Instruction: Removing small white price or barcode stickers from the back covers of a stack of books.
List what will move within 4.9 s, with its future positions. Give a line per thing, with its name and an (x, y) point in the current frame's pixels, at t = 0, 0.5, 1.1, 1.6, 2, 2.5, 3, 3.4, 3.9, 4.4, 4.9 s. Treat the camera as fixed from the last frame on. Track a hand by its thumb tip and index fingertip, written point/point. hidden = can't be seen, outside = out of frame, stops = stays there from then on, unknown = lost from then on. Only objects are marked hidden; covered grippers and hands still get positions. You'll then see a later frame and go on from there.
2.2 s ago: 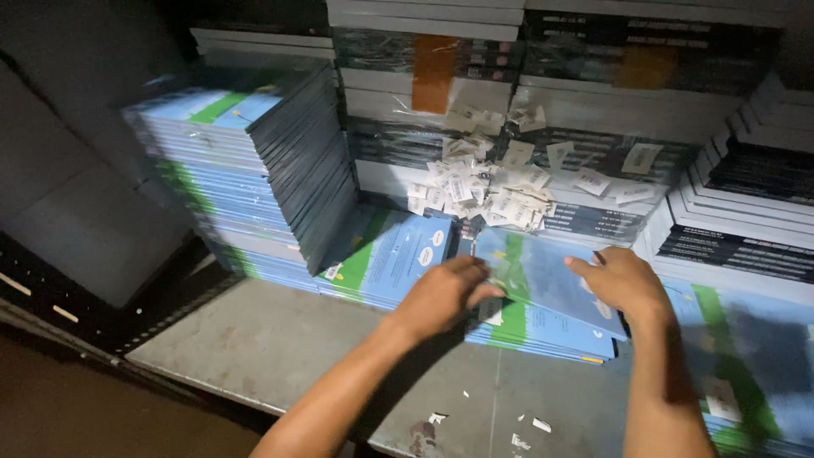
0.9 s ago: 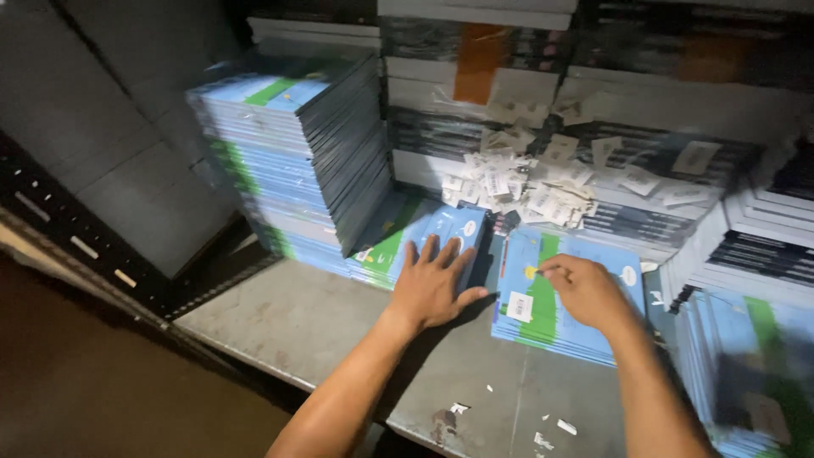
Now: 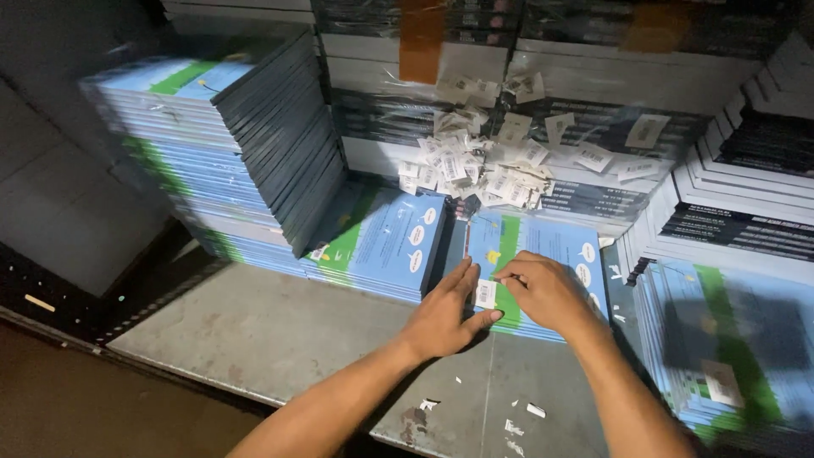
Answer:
thin dark scraping tool: (513, 277) (506, 282) (502, 280) (498, 279) (496, 277) (492, 279) (497, 271) (497, 274) (502, 277) (505, 277) (513, 274)
right hand: (507, 281)/(500, 284) (499, 285)/(504, 289) (502, 278)/(498, 284) (498, 278)/(503, 281) (492, 283)/(496, 285) (486, 285)/(489, 276) (488, 280)/(489, 266) (490, 277)/(493, 279) (495, 278)/(496, 283) (497, 283)/(496, 286) (497, 286)/(498, 280)

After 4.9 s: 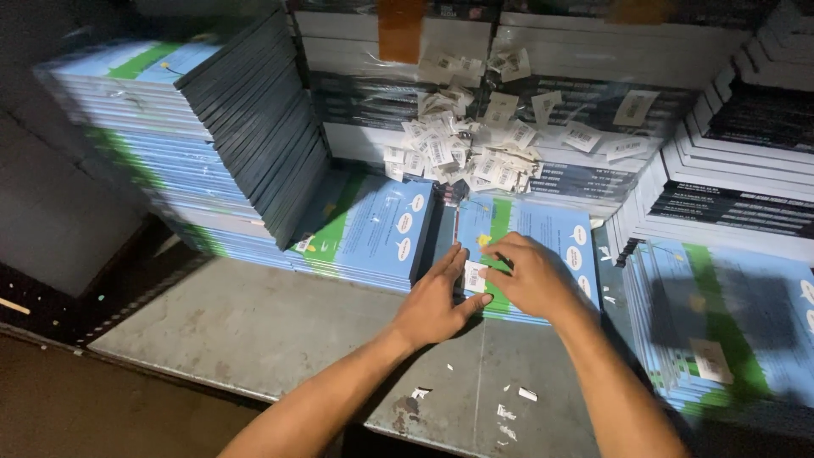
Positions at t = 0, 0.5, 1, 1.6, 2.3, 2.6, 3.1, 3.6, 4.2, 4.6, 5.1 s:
left hand: (491, 297)/(461, 253) (493, 297)/(463, 252) (493, 297)/(463, 253) (491, 297)/(463, 253) (478, 288)/(463, 251) stops

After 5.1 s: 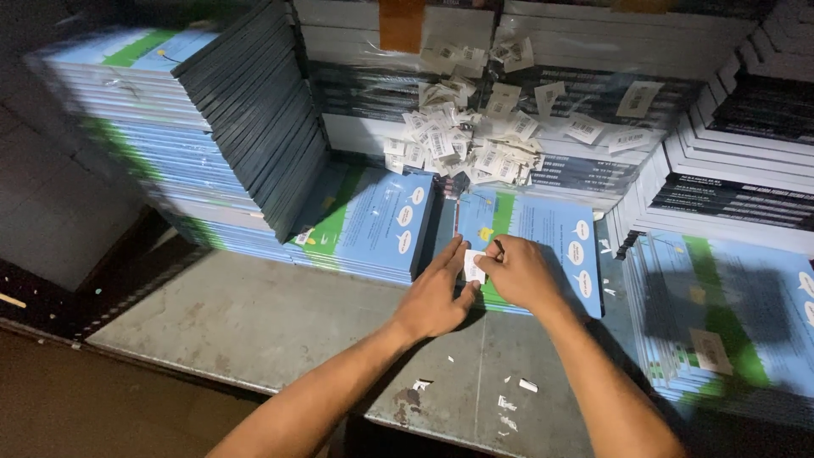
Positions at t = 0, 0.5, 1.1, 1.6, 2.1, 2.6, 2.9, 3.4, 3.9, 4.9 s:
blue book with green stripe: (528, 249) (528, 249) (528, 249) (528, 249) (528, 249) (528, 249) (528, 249) (526, 253) (522, 251) (368, 216)
white barcode sticker: (474, 266) (474, 265) (474, 265) (477, 271) (471, 261) (505, 181) hidden hidden hidden hidden
thin dark scraping tool: (499, 248) (499, 246) (498, 246) (509, 242) (504, 243) (507, 245) (508, 243) (585, 231) (591, 231) (533, 252)
left hand: (476, 282)/(464, 244) (477, 283)/(463, 244) (477, 284)/(464, 244) (479, 270)/(477, 267) (471, 250)/(470, 261) (505, 183)/(504, 173) (502, 175)/(483, 171) (493, 249)/(464, 234) (496, 261)/(474, 224) (423, 253)/(401, 222)
right hand: (479, 260)/(488, 268) (480, 258)/(487, 267) (480, 257)/(487, 266) (508, 249)/(503, 241) (508, 253)/(506, 243) (505, 250)/(508, 248) (504, 249)/(507, 244) (568, 238)/(593, 236) (568, 245)/(590, 238) (550, 237)/(539, 240)

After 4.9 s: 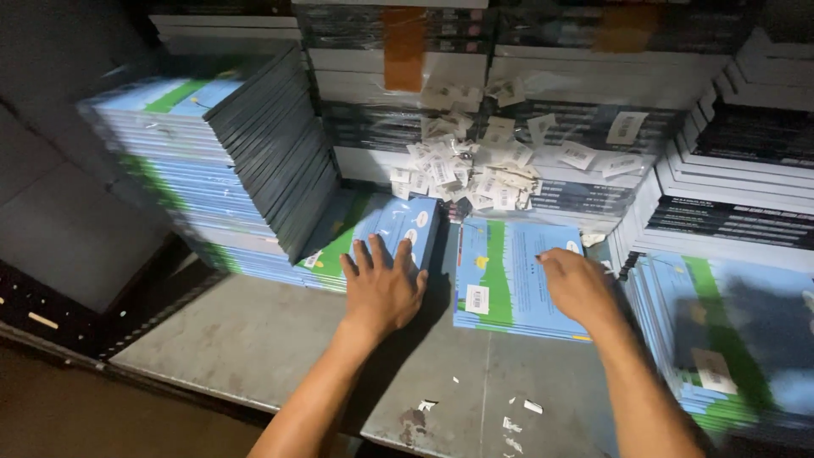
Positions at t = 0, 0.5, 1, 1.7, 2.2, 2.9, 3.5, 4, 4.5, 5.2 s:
thin dark scraping tool: (533, 271) (506, 281) (505, 281) (507, 280) hidden hidden (495, 285) stops
left hand: (426, 273)/(405, 244) (503, 326)/(472, 258) (505, 324)/(466, 259) stops
right hand: (549, 256)/(540, 260) (498, 281)/(494, 281) (496, 283)/(488, 287) (500, 286)/(492, 287) (493, 283)/(492, 286) (489, 284)/(490, 286) (483, 290)/(488, 287) (484, 286)/(483, 280) (488, 279)/(492, 291) (482, 285)/(480, 289)

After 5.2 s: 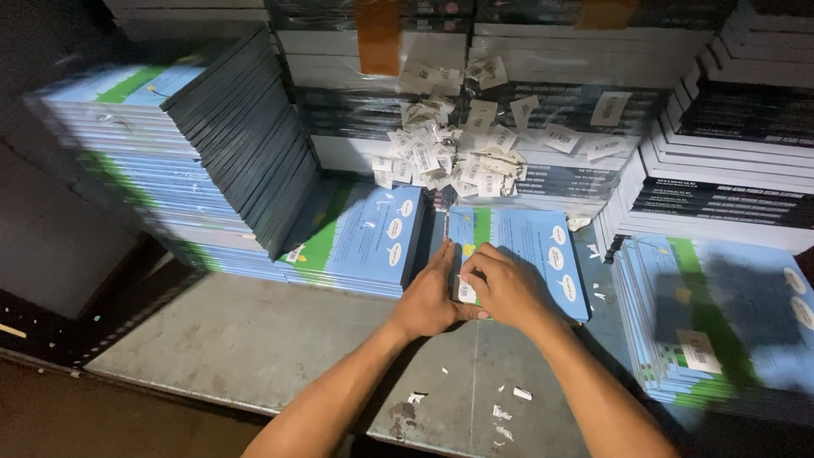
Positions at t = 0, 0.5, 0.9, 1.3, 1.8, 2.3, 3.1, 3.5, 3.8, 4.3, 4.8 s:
right hand: (470, 276)/(468, 279) (472, 278)/(468, 281) (477, 283)/(476, 280) (470, 287)/(471, 275) (473, 288)/(476, 278) (478, 291)/(484, 284) (471, 287)/(477, 285) (467, 284)/(469, 287) (466, 287)/(464, 269) (470, 283)/(462, 282) (470, 281)/(464, 280)

